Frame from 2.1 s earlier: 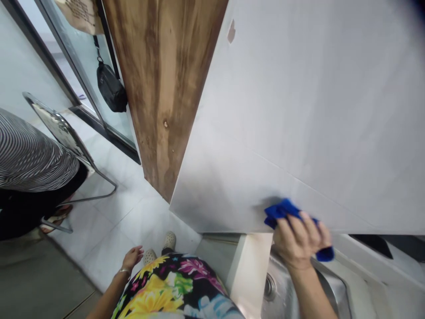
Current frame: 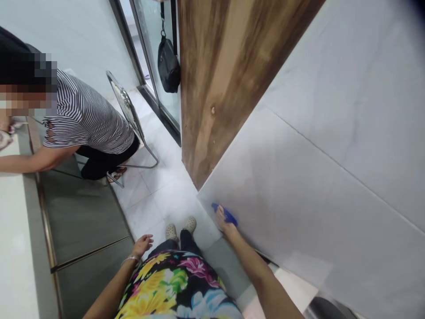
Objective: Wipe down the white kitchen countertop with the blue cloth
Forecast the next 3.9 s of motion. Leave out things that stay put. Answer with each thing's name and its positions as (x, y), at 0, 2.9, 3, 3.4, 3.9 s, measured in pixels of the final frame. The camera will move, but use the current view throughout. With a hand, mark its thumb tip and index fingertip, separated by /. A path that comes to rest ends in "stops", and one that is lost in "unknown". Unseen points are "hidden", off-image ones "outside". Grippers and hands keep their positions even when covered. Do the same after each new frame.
blue cloth: (226, 214) hidden (167, 237) outside (3, 300)
left hand: (153, 236)/(152, 238) (91, 303)/(103, 291) outside/(87, 306) outside outside

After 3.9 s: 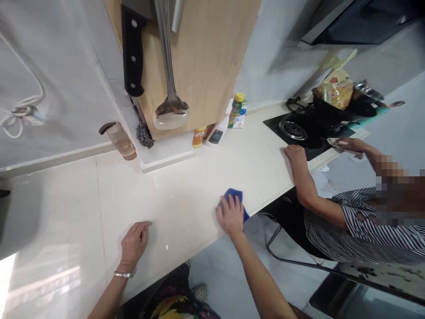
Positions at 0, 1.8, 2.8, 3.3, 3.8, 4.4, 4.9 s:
blue cloth: (235, 204) (242, 200) (251, 148) (232, 140) (229, 166) (182, 212) (188, 216)
right hand: (221, 209)/(223, 198) (230, 207)/(232, 196) (240, 145)/(245, 142) (224, 142)/(223, 137) (220, 171)/(217, 163) (180, 214)/(177, 203) (228, 217)/(226, 207)

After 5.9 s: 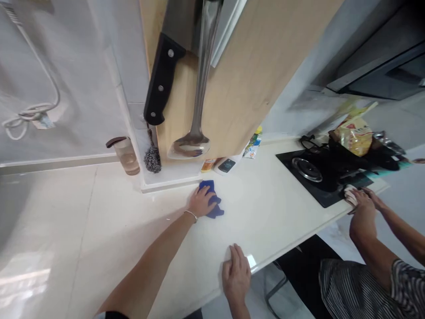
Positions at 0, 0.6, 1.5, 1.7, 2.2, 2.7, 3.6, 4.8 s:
blue cloth: (211, 198) (181, 203) (121, 257) (128, 293) (202, 281) (232, 234) (150, 217) (180, 283)
left hand: (215, 203)/(214, 196) (186, 205)/(186, 197) (123, 262)/(127, 246) (130, 303)/(138, 281) (205, 296)/(208, 280) (237, 242)/(238, 233) (151, 222)/(153, 212) (182, 297)/(188, 280)
right hand: (231, 263)/(231, 247) (231, 264)/(231, 249) (237, 257)/(235, 247) (242, 254)/(237, 246) (244, 256)/(238, 248) (250, 255)/(248, 246) (245, 256)/(244, 248) (242, 254)/(242, 246)

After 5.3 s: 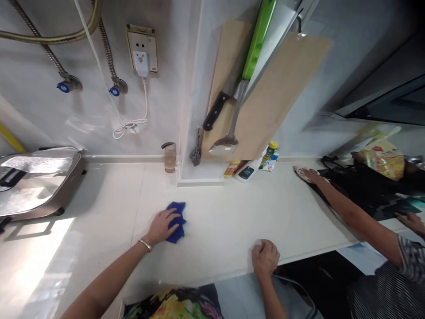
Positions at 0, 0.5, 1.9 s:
blue cloth: (175, 222) (164, 243) (144, 184)
left hand: (177, 225)/(179, 218) (166, 250)/(169, 234) (149, 184)/(147, 180)

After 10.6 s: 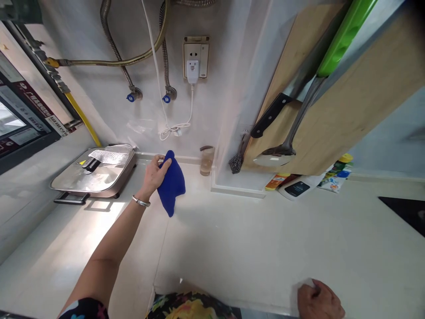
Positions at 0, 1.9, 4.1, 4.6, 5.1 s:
blue cloth: (171, 183) (204, 197) (141, 189) (154, 179) (194, 191)
left hand: (171, 160)/(167, 161) (207, 198)/(209, 190) (142, 185)/(140, 182) (160, 177)/(154, 172) (199, 191)/(196, 183)

